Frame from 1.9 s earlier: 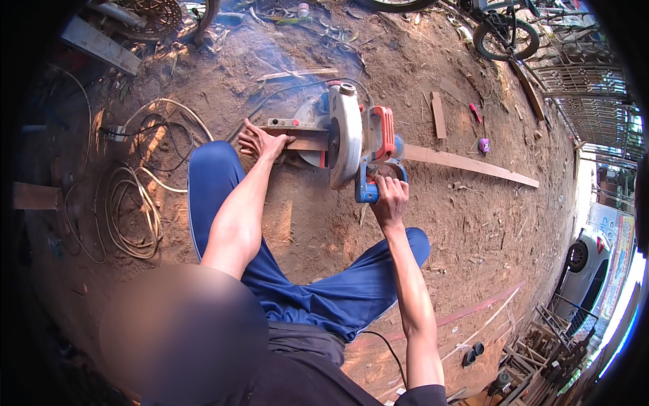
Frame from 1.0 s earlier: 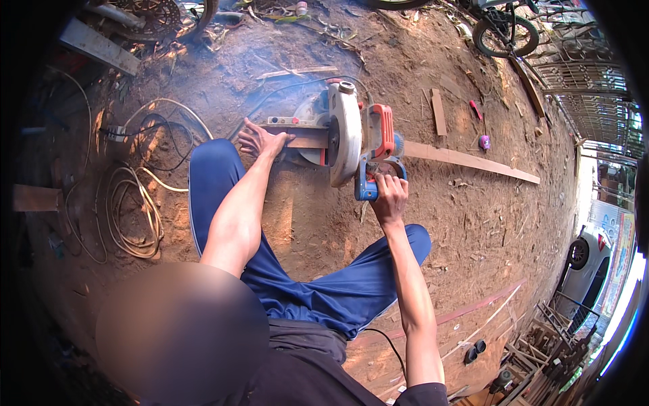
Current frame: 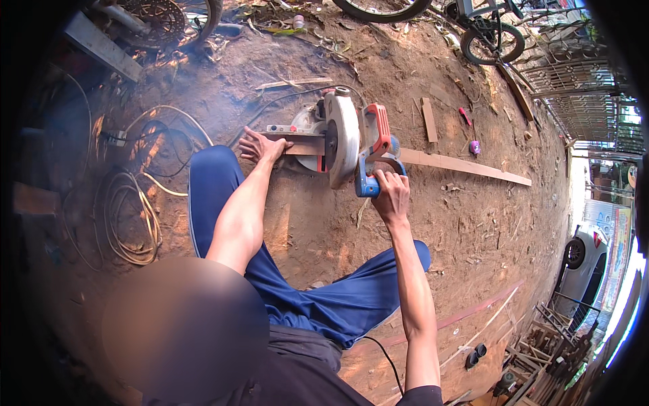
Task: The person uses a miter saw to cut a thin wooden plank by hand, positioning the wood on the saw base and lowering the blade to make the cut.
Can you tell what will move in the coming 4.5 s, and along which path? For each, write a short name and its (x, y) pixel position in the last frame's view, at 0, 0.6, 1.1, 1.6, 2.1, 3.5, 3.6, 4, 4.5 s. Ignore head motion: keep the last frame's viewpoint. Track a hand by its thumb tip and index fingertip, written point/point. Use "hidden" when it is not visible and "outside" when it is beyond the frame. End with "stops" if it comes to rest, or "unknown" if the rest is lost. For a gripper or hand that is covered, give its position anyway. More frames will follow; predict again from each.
long thin wooden plank: (415, 157) (437, 161) (440, 162) (441, 162) (443, 161) (430, 159) (424, 156) (429, 159) (422, 157)
miter saw with blue handle: (348, 142) (352, 132) (354, 130) (355, 129) (354, 129) (354, 129) (346, 127) (351, 129) (345, 131)
left hand: (288, 143)/(242, 128) (286, 144)/(243, 128) (286, 144)/(243, 128) (286, 145)/(244, 129) (287, 144)/(245, 129) (256, 136)/(251, 143) (242, 137)/(238, 143) (246, 136)/(246, 139) (235, 135)/(236, 138)
right hand: (377, 185)/(375, 173) (389, 167)/(388, 153) (392, 160)/(389, 146) (384, 161)/(387, 142) (374, 167)/(389, 141) (380, 163)/(396, 144) (368, 160)/(383, 140) stops

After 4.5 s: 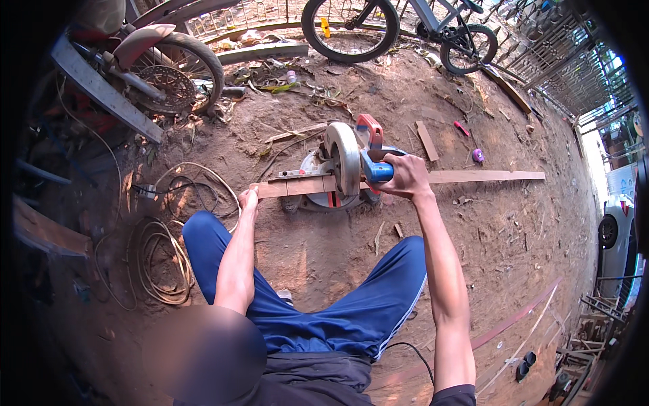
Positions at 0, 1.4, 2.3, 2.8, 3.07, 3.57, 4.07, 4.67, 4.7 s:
long thin wooden plank: (436, 177) (446, 177) (444, 175) (435, 176) (451, 180) (446, 176) (449, 177) (443, 176) (442, 176)
miter saw with blue handle: (350, 160) (358, 158) (356, 157) (348, 161) (364, 161) (359, 158) (357, 159) stops
left hand: (261, 183)/(262, 185) (239, 188)/(238, 189) (237, 185)/(235, 186) (237, 188)/(234, 188) (261, 180)/(234, 178) (311, 184)/(271, 164) (310, 187)/(273, 173) stops
right hand: (377, 180)/(389, 164) (382, 182)/(393, 162) (380, 181)/(391, 162) (377, 183)/(388, 163) (388, 185)/(399, 165) (382, 182)/(394, 164) (380, 188)/(391, 164) (394, 190)/(396, 165) (394, 190)/(395, 166)

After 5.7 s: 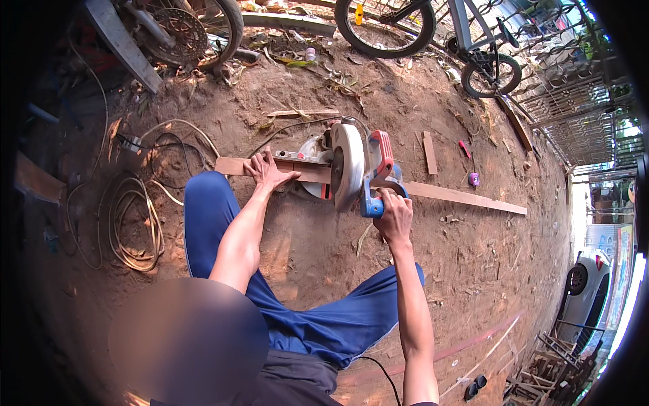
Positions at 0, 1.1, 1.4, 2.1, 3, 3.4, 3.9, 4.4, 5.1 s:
left hand: (297, 175)/(265, 145) (254, 174)/(254, 164) (266, 177)/(255, 157) (297, 179)/(268, 142) (294, 182)/(301, 165) (295, 181)/(304, 168) (294, 181)/(303, 169) (296, 179)/(303, 171) (291, 185)/(301, 174)

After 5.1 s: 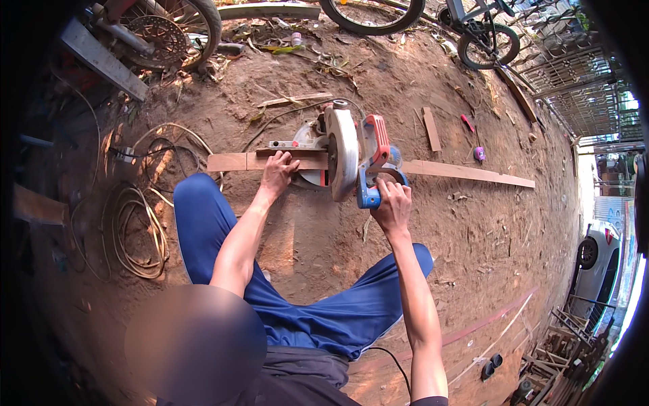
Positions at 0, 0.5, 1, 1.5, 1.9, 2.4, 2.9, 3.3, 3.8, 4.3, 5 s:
left hand: (289, 175)/(299, 162) (288, 175)/(299, 162) (293, 171)/(296, 160) (249, 145)/(218, 160) (260, 155)/(250, 165) (262, 156)/(256, 162) (262, 157)/(254, 162) (265, 157)/(257, 158) (266, 158)/(256, 162) (265, 158)/(258, 163) (269, 160)/(263, 165)

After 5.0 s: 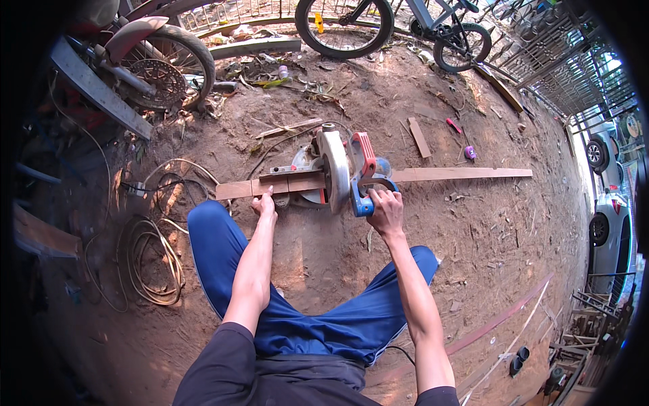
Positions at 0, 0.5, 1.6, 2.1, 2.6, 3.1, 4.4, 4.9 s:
long thin wooden plank: (408, 175) (417, 174) (421, 173) (420, 173) (417, 173) (411, 174) stops
left hand: (271, 186)/(265, 192) (269, 182)/(265, 188) (290, 187)/(256, 168) stops
right hand: (372, 202)/(370, 192) (381, 195)/(378, 179) (378, 186)/(377, 176) (378, 189)/(377, 178) (378, 195)/(376, 185) (375, 202)/(374, 195) (372, 204)/(372, 198) unknown

